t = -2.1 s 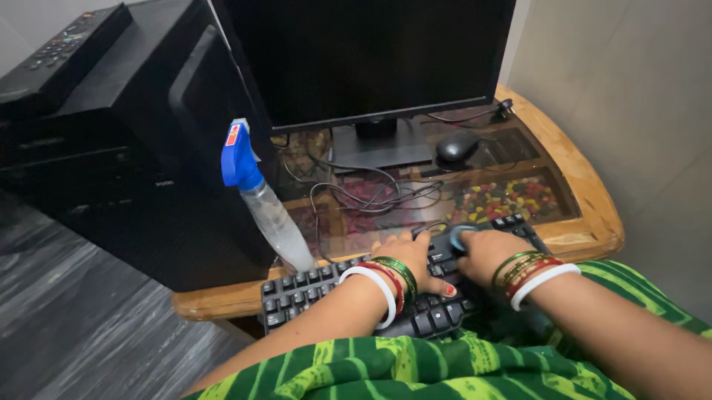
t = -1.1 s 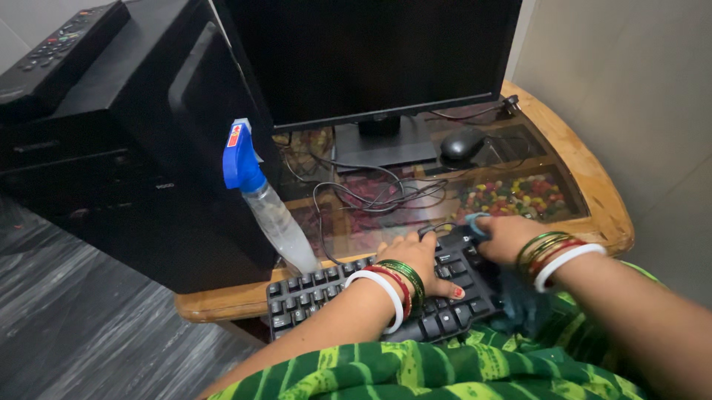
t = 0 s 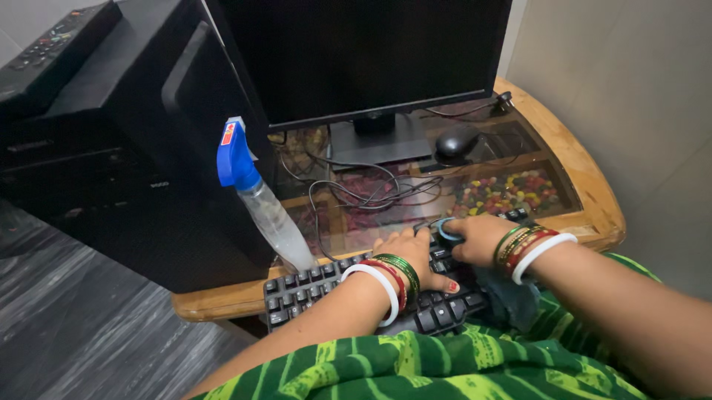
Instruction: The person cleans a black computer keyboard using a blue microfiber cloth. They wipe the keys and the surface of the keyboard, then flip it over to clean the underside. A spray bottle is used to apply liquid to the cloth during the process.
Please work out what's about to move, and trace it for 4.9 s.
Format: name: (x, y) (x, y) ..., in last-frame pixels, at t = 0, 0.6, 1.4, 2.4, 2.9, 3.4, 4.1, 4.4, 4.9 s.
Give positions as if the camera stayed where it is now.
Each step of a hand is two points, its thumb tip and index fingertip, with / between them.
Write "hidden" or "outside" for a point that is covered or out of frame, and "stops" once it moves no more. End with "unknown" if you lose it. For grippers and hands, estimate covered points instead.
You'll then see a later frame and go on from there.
blue microfiber cloth: (506, 291) (514, 284) (534, 275) (536, 281) (529, 292) (538, 312) (500, 299) (507, 319) (517, 317)
right hand: (459, 254)/(445, 232) (483, 252)/(467, 222) (501, 236)/(497, 213) (507, 244)/(497, 222) (501, 258)/(496, 232) (530, 290)/(524, 267) (463, 267)/(457, 243) (483, 297)/(474, 267) (490, 281)/(487, 249)

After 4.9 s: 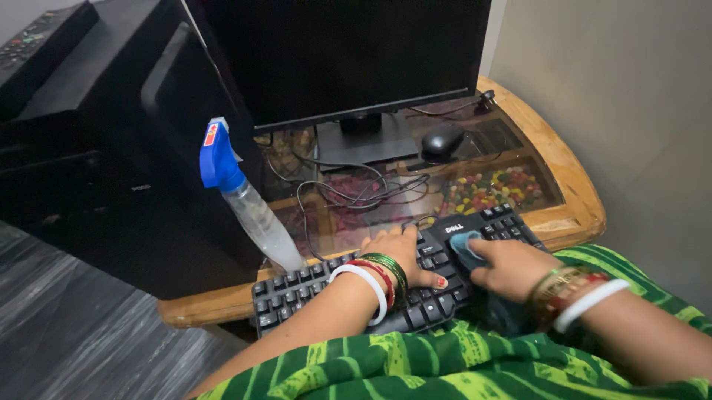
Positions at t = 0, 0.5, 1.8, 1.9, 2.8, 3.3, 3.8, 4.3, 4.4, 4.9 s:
blue microfiber cloth: (501, 309) (479, 273) (486, 254) (493, 265) (510, 304) (458, 271) (469, 270) (477, 285) (482, 290) (501, 312)
right hand: (474, 274)/(470, 243) (489, 297)/(481, 273) (493, 280)/(487, 254) (501, 290)/(493, 264) (510, 290)/(504, 259) (465, 298)/(460, 274) (472, 296)/(470, 274) (495, 312)/(479, 286) (505, 317)/(490, 293) (502, 290)/(491, 266)

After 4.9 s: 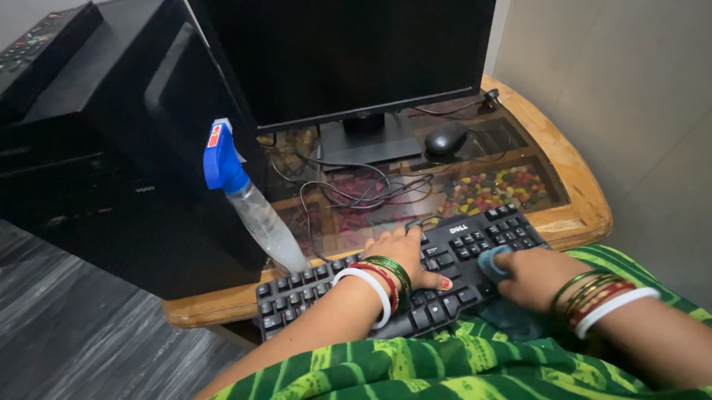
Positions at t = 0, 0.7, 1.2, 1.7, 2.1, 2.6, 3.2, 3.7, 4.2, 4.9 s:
blue microfiber cloth: (505, 311) (491, 316) (480, 290) (501, 310) (497, 304) (492, 297) (502, 312) (505, 311) (509, 314) (526, 312)
right hand: (506, 289)/(494, 265) (487, 296)/(476, 264) (498, 325)/(488, 295) (515, 308)/(502, 282) (509, 321)/(507, 294) (501, 310)/(498, 278) (510, 300)/(511, 267) (516, 302)/(520, 271) (524, 300)/(532, 279) (545, 284)/(551, 261)

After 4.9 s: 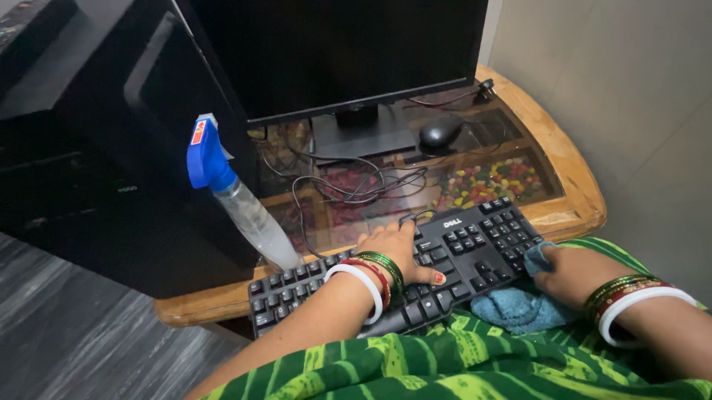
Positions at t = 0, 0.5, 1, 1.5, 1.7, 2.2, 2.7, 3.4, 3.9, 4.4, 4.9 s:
blue microfiber cloth: (522, 307) (514, 309) (518, 298) (520, 282) (520, 282) (481, 261) (516, 273) (521, 279) (521, 300) (512, 284) (531, 298)
right hand: (540, 278)/(547, 255) (524, 280)/(540, 271) (527, 265)/(542, 255) (520, 244)/(530, 223) (516, 245)/(526, 225) (486, 286)/(484, 249) (509, 237)/(516, 220) (515, 247)/(522, 218) (528, 282)/(526, 253) (505, 253)/(499, 219) (537, 274)/(535, 250)

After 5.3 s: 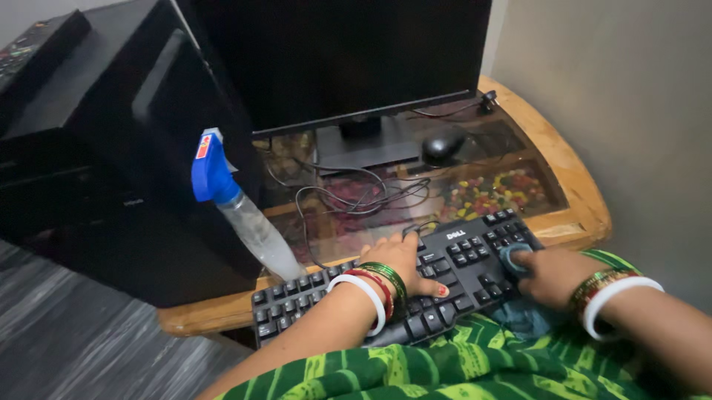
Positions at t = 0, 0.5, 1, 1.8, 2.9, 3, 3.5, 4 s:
black computer keyboard: (404, 284) (404, 284) (404, 284) (401, 284) (429, 276) (435, 274) (435, 270) (437, 266)
blue microfiber cloth: (524, 310) (537, 283) (540, 307) (544, 264) (558, 278) (552, 256) (511, 233) (480, 268)
left hand: (446, 297)/(412, 242) (445, 295)/(411, 242) (445, 296)/(411, 240) (443, 297)/(409, 240) (441, 247)/(395, 235) (447, 240)/(407, 242) (437, 223)/(442, 258) (439, 231)/(444, 277)
right hand: (523, 286)/(511, 256) (530, 252)/(528, 218) (558, 285)/(553, 268) (535, 224)/(529, 205) (574, 239)/(565, 238) (569, 224)/(564, 216) (524, 197)/(527, 183) (489, 256)/(487, 215)

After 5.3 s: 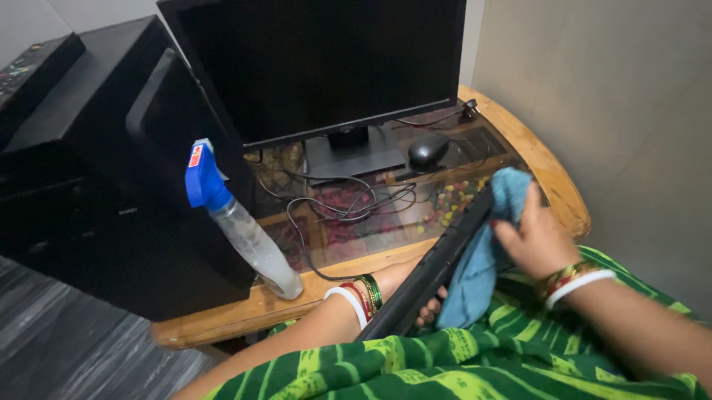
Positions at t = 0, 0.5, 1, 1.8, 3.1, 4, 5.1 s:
black computer keyboard: (428, 278) (432, 282) (436, 281) (432, 286) (446, 284) (421, 278) (408, 244)
blue microfiber cloth: (482, 251) (488, 253) (531, 229) (495, 248) (502, 252) (456, 240) (498, 210)
left hand: (433, 245)/(443, 291) (434, 250)/(443, 297) (434, 250)/(443, 298) (438, 252)/(445, 301) (443, 258)/(447, 302) (440, 252)/(447, 282) (369, 260)/(379, 214)
right hand: (497, 224)/(526, 182) (484, 257)/(494, 215) (594, 164)/(570, 171) (493, 218)/(492, 210) (517, 203)/(515, 197) (437, 275)/(423, 239) (514, 145)/(508, 150)

